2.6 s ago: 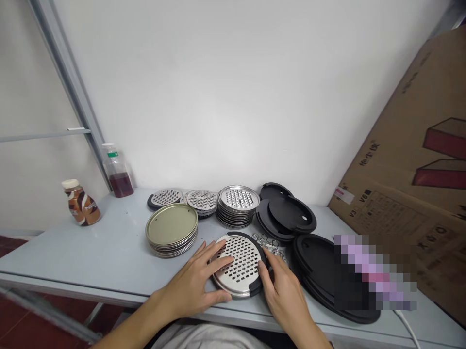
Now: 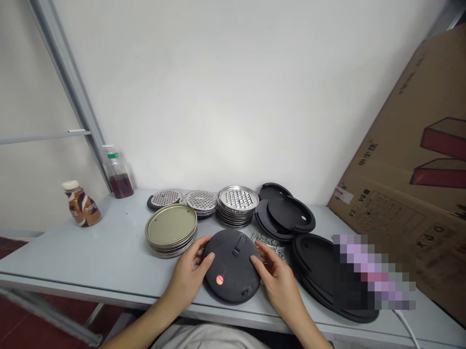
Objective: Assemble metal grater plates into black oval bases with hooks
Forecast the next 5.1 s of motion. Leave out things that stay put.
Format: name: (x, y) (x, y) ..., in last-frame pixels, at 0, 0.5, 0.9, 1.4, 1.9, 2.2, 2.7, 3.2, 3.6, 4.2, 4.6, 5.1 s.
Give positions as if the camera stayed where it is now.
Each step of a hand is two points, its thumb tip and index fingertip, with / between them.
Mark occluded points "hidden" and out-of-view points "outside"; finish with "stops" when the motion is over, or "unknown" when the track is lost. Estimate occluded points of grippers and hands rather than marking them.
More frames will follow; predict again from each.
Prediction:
grater plate in black oval base: (232, 266) (227, 271) (229, 272) (229, 273) (220, 261) stops
small metal hook: hidden hidden hidden hidden hidden hidden hidden hidden hidden (264, 276) (264, 272) (230, 238)
left hand: (213, 253)/(212, 239) (210, 257)/(210, 242) (207, 258)/(208, 245) (202, 260)/(208, 243) (261, 311)/(259, 281) (264, 290)/(260, 285) (262, 285)/(260, 277) (272, 308)/(264, 280) (268, 304)/(263, 296) (264, 294)/(262, 284) (266, 287)/(264, 283) (228, 242)/(226, 241)
right hand: (254, 256)/(253, 244) (246, 256)/(240, 249) (253, 252)/(246, 244) (271, 264)/(261, 260) (269, 269)/(256, 267) (266, 265)/(259, 270) (274, 268)/(260, 272) (271, 279)/(263, 281) (278, 278)/(267, 279) (276, 278)/(269, 280) (268, 266)/(264, 272) (233, 236)/(227, 232)

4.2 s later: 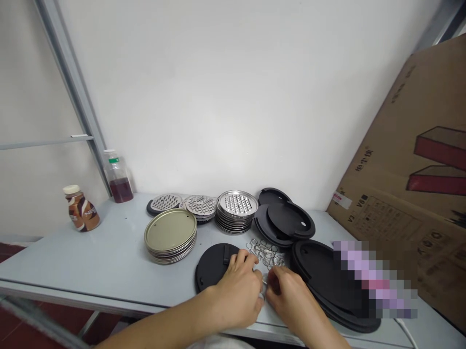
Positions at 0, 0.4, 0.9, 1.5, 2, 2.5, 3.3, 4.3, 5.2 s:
small metal hook: (264, 283) (264, 279) (229, 244) (226, 249) (230, 246) (230, 254) (229, 250) (227, 250) (229, 257)
left hand: (263, 302)/(261, 291) (266, 294)/(264, 291) (227, 248)/(225, 247) (226, 246)/(227, 255) (226, 251)/(229, 245) (228, 257)/(232, 248) (226, 254)/(231, 246) (220, 246)/(222, 246) (225, 255)/(232, 254)
right hand: (276, 285)/(269, 287) (267, 273)/(264, 278) (232, 242)/(226, 238) (234, 258)/(222, 246) (239, 251)/(230, 246) (234, 254)/(224, 255) (233, 253)/(224, 256) (234, 252)/(227, 254) (231, 261)/(224, 246)

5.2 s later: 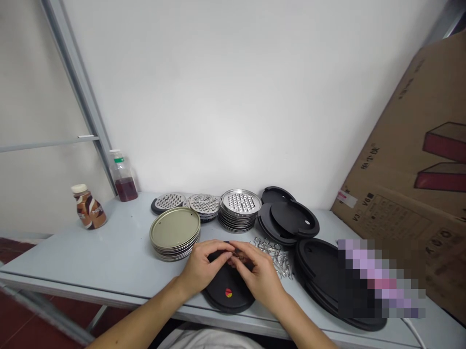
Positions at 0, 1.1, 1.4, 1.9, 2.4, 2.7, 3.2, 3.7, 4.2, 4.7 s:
grater plate in black oval base: (229, 283) (229, 283) (229, 283) (230, 296) stops
left hand: (230, 253)/(237, 252) (224, 247)/(230, 246) (228, 245)/(234, 242) (227, 254)/(236, 254) (226, 248)/(232, 250) (223, 251)/(230, 251) (224, 251)/(231, 252) (225, 257)/(232, 252) (226, 256)/(237, 254) (227, 256)/(238, 259)
right hand: (235, 258)/(228, 244) (237, 257)/(234, 252) (240, 248)/(232, 247) (241, 260)/(230, 258) (239, 253)/(229, 252) (240, 255)/(228, 253) (241, 256)/(228, 257) (241, 255)/(228, 255) (241, 257)/(230, 260) (242, 259)/(232, 263)

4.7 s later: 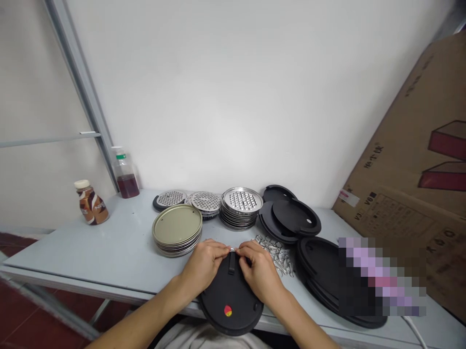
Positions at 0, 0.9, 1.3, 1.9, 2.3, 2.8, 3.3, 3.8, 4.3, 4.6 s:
left hand: (228, 253)/(240, 255) (229, 252)/(241, 255) (229, 251)/(242, 252) (226, 247)/(235, 248) (225, 246)/(233, 248) (223, 248)/(231, 251) (225, 247)/(233, 248) (224, 248)/(231, 250) (225, 249)/(231, 254) (226, 250)/(233, 254)
right hand: (244, 256)/(234, 259) (243, 257)/(234, 262) (240, 254)/(233, 255) (243, 254)/(231, 254) (241, 253)/(228, 251) (242, 253)/(228, 252) (239, 251)/(228, 250) (241, 251)/(228, 254) (242, 256)/(232, 258) (243, 256)/(234, 261)

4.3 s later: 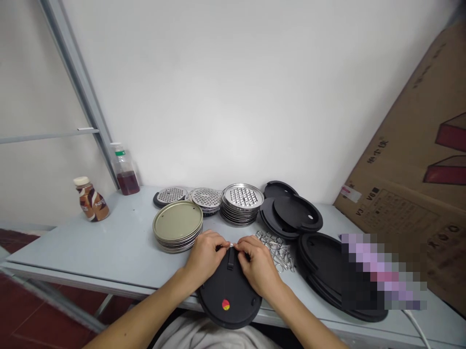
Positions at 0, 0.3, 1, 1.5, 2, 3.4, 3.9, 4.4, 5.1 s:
grater plate in black oval base: (229, 287) (229, 288) (229, 288) (228, 288) (228, 287) (236, 283) (241, 288) (233, 259) (163, 193)
small metal hook: (232, 244) (232, 245) (234, 246) (235, 246) (236, 246) (249, 244) (253, 241) (264, 239) hidden
left hand: (226, 245)/(232, 250) (226, 245)/(233, 250) (228, 245)/(237, 246) (228, 245)/(236, 246) (226, 244)/(235, 246) (243, 323)/(256, 293) (241, 325)/(254, 294) (223, 270)/(228, 253) (146, 199)/(149, 195)
right hand: (242, 251)/(232, 254) (243, 252)/(235, 256) (246, 252)/(239, 255) (246, 251)/(237, 249) (247, 250)/(238, 246) (251, 244)/(245, 239) (254, 237)/(253, 234) (265, 232)/(265, 228) (253, 236)/(249, 233)

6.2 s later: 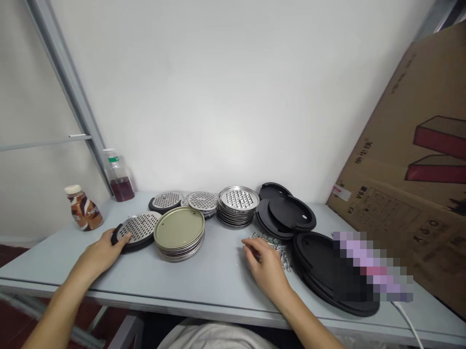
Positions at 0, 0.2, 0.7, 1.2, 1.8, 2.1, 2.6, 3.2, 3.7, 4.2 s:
round olive-gold metal plate: (179, 228) (179, 228) (180, 227) (179, 226) (228, 256) (234, 263) stops
left hand: (133, 233)/(120, 231) (136, 227)/(126, 221) (170, 246)/(163, 240) (170, 240)/(160, 241) (211, 279)/(200, 274) (222, 289)/(216, 280) (225, 292)/(222, 270) (229, 295)/(222, 254) (225, 269)/(222, 241) (210, 217)/(212, 212)
right hand: (246, 248)/(239, 245) (240, 262)/(233, 260) (248, 261)/(235, 259) (247, 260)/(236, 260) (260, 246)/(250, 235) (266, 249)/(252, 239) (263, 253)/(247, 242) (260, 256)/(245, 247) stops

